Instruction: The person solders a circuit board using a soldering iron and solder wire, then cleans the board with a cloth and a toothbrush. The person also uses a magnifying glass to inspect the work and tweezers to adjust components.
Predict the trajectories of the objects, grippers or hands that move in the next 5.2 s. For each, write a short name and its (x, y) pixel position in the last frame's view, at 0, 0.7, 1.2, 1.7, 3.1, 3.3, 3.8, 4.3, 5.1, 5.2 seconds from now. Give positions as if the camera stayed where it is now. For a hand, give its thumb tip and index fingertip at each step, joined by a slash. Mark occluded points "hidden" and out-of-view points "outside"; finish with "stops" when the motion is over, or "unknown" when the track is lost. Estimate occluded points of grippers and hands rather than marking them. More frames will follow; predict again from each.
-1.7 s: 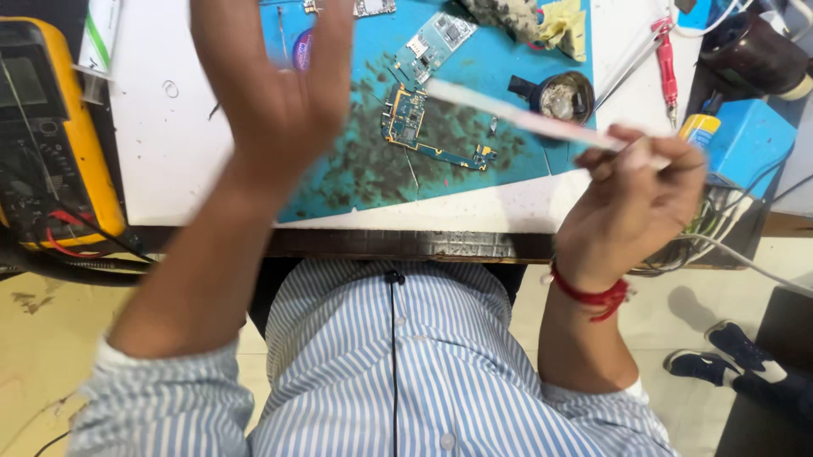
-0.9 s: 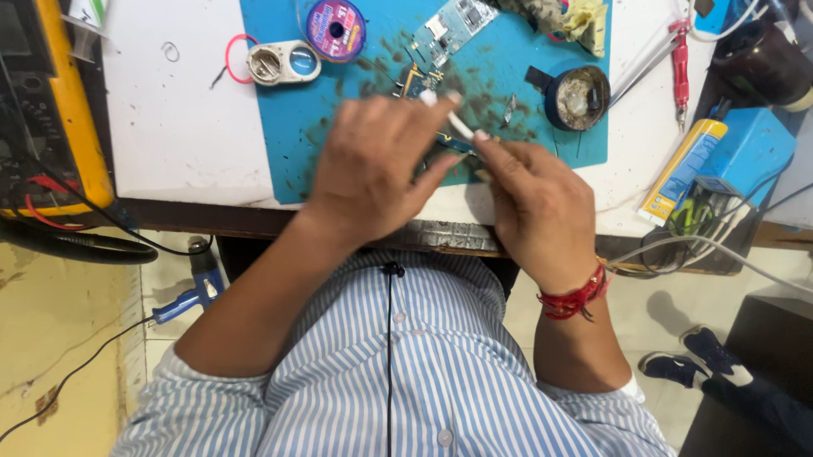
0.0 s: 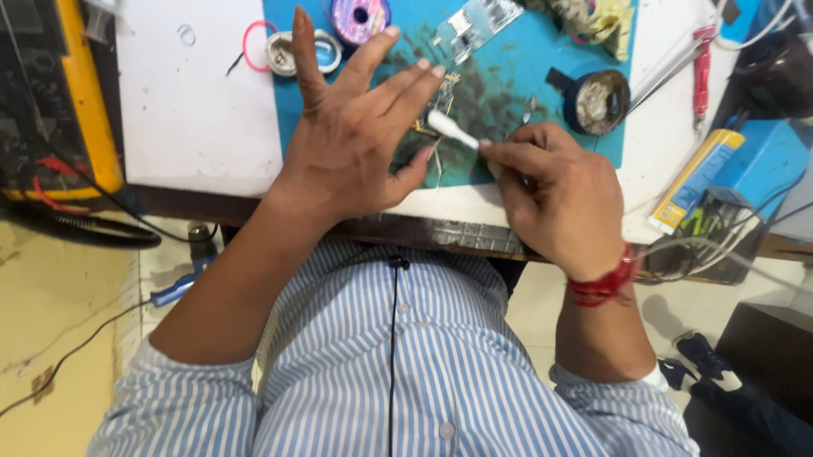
red and white toothbrush: (506, 157) (532, 156) (524, 148) (530, 150) (528, 158) (518, 158) (552, 130) (518, 151) (520, 154) (510, 152)
L-shaped blue circuit board: (437, 110) (438, 124) (437, 127) (442, 127) (438, 128) (436, 126) stops
left hand: (426, 149)/(429, 78) (436, 158)/(445, 75) (433, 161)/(436, 113) (434, 160)/(433, 115) (434, 160)/(430, 113) (437, 159)/(432, 112) (438, 167)/(432, 73) (435, 160)/(434, 64) (432, 157)/(436, 81) (431, 158)/(434, 91)
right hand: (501, 166)/(491, 149) (508, 158)/(518, 152) (483, 148)/(503, 144) (468, 150)/(489, 147) (457, 147)/(479, 145) (456, 148)/(478, 146) (540, 126)/(547, 126) (484, 144)/(459, 122) (480, 150)/(447, 136) (483, 150)/(449, 134)

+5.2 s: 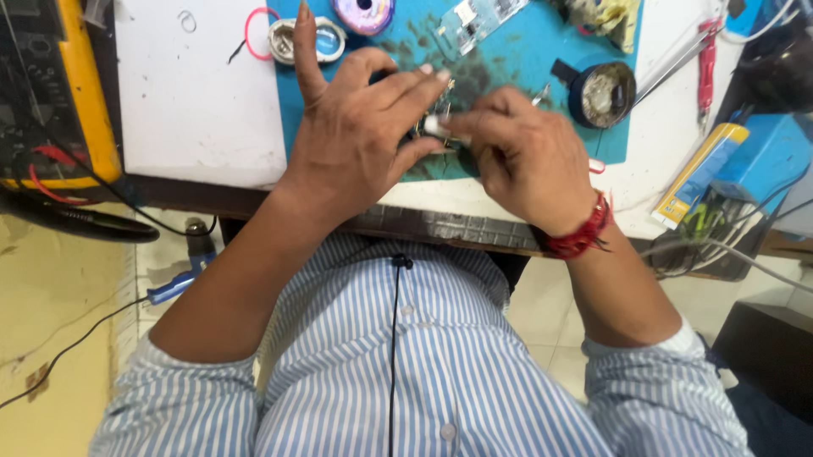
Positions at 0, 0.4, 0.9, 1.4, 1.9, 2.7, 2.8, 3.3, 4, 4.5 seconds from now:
red and white toothbrush: (513, 143) (520, 142) (516, 151) (513, 149) (519, 149) (506, 142) (541, 123) (547, 157) (535, 163) (514, 159)
L-shaped blue circuit board: (434, 119) (444, 120) (440, 124) (439, 120) (441, 115) (437, 120) (440, 116) (446, 142) (434, 134) (433, 139)
left hand: (434, 150)/(438, 82) (437, 150)/(436, 95) (437, 151)/(434, 95) (441, 152)/(436, 88) (437, 156)/(431, 92) (442, 158)/(439, 40) (437, 157)/(430, 40) (436, 161)/(443, 91) (432, 172)/(423, 124) (434, 176)/(429, 126)
right hand: (486, 142)/(453, 126) (489, 142)/(461, 130) (490, 145)/(448, 129) (479, 143)/(446, 120) (469, 138)/(442, 118) (472, 125)/(455, 98) (517, 117)/(514, 91) (529, 144)/(532, 124) (489, 156)/(489, 137) (464, 145)/(453, 135)

